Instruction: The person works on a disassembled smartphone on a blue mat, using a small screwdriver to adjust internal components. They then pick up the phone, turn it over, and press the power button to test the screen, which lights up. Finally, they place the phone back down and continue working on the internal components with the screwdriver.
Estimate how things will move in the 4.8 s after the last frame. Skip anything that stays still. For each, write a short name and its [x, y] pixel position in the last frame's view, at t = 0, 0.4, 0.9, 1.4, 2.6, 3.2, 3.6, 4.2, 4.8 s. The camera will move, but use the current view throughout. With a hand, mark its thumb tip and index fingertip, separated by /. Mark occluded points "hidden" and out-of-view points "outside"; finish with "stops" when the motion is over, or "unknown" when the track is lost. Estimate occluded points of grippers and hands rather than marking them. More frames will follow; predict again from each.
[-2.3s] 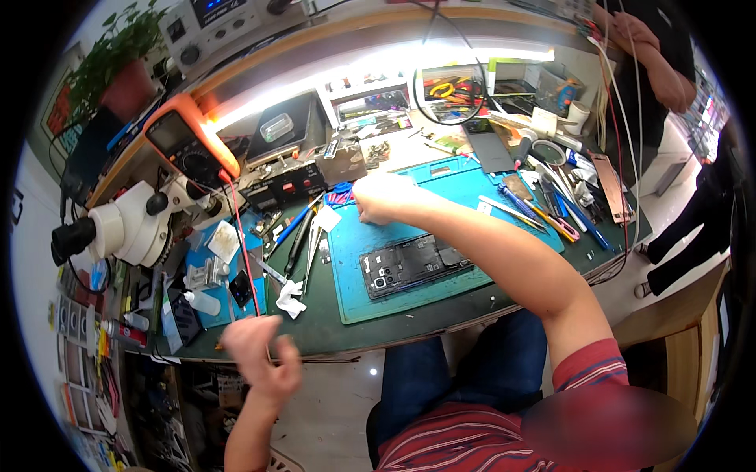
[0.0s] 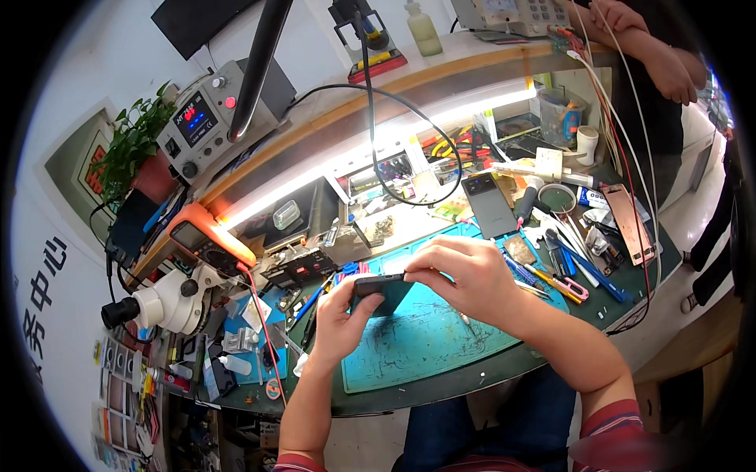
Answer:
black smartphone with its back cover removed: [383, 293] [375, 290] [378, 287] [337, 267] [390, 259] [392, 261] [402, 263] [412, 264] [412, 268]
left hand: [378, 296]/[374, 285] [375, 290]/[371, 277] [373, 283]/[370, 271] [298, 267]/[303, 255] [402, 296]/[388, 285] [406, 305]/[415, 287] [418, 307]/[423, 290] [430, 331]/[433, 309] [423, 331]/[431, 318]
right hand: [411, 278]/[414, 270] [407, 277]/[407, 268] [415, 267]/[407, 254] [383, 307]/[382, 306] [415, 251]/[411, 230] [420, 251]/[380, 262] [426, 246]/[380, 257] [434, 240]/[383, 259] [429, 251]/[387, 266]

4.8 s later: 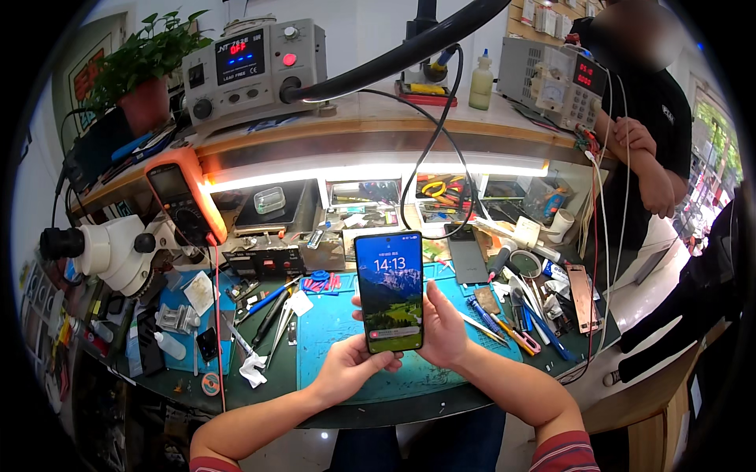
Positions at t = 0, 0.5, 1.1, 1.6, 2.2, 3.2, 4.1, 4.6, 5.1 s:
black smartphone with its back cover removed: [390, 291] [393, 289] [351, 357] [368, 361] [368, 361] [368, 361] [365, 358] [353, 388] [354, 405]
green-handled electric screwdriver tool: hidden hidden hidden hidden hidden [207, 445] [486, 436] [489, 418] [477, 411]
small silver screwdriver with an orange cap: [420, 323] [420, 323] [420, 323] [427, 321] [446, 326] stops
left hand: [389, 354]/[396, 343] [369, 329]/[374, 314] [273, 296]/[279, 278] [402, 398]/[393, 360] [278, 421]/[272, 416] outside/[202, 458] [373, 380]/[357, 329] [368, 376]/[362, 370] [367, 391]/[363, 391]
right hand: [421, 281]/[371, 284] [406, 289]/[388, 290] [379, 364]/[361, 342] [433, 323]/[430, 306] [489, 316]/[483, 300] [378, 462]/[375, 433] [474, 449]/[484, 423] [488, 441]/[495, 407] [494, 429]/[480, 407]

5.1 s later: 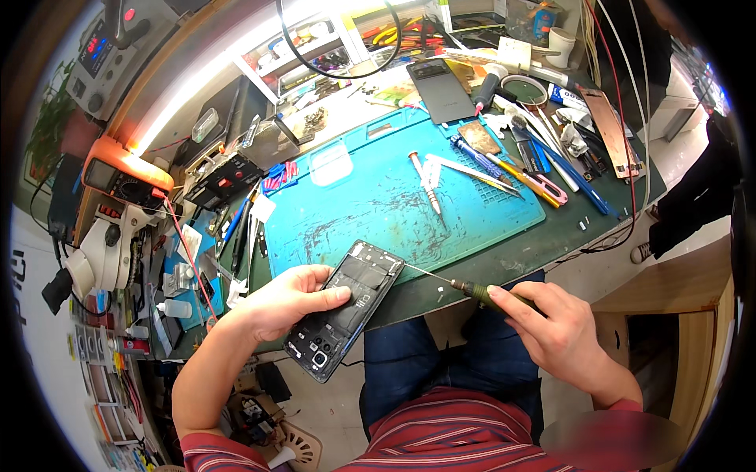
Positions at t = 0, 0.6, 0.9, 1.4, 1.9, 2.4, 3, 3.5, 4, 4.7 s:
green-handled electric screwdriver tool: [494, 296] [491, 299] [484, 307] [486, 304] [488, 302] [479, 320] [471, 334] stops
right hand: [521, 319]/[494, 292] [519, 322]/[490, 294] [515, 328]/[485, 302] [518, 328]/[489, 299] [520, 329]/[490, 299] [511, 341]/[480, 314] [502, 350]/[470, 329] [506, 351]/[472, 329] [503, 354]/[470, 333] [503, 356]/[470, 335]

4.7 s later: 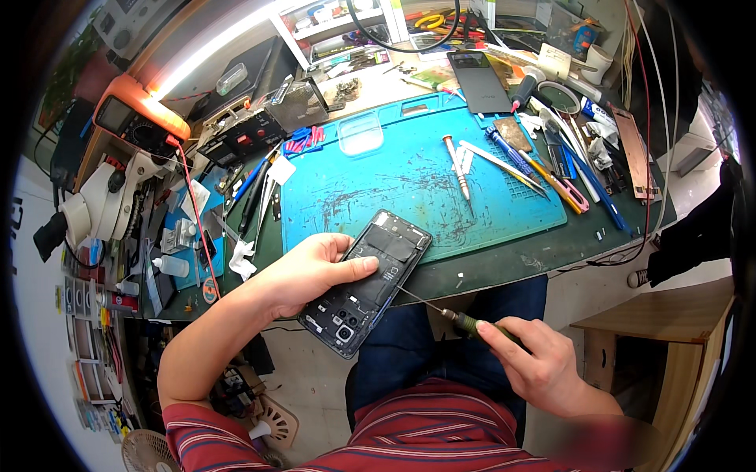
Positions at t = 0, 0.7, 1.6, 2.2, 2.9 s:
green-handled electric screwdriver tool: [478, 328] [482, 332] [472, 354] [468, 360] [463, 368]
right hand: [507, 352]/[481, 326] [495, 353]/[485, 326] [497, 368]/[472, 351] [495, 377]/[467, 360] [489, 385]/[463, 368]

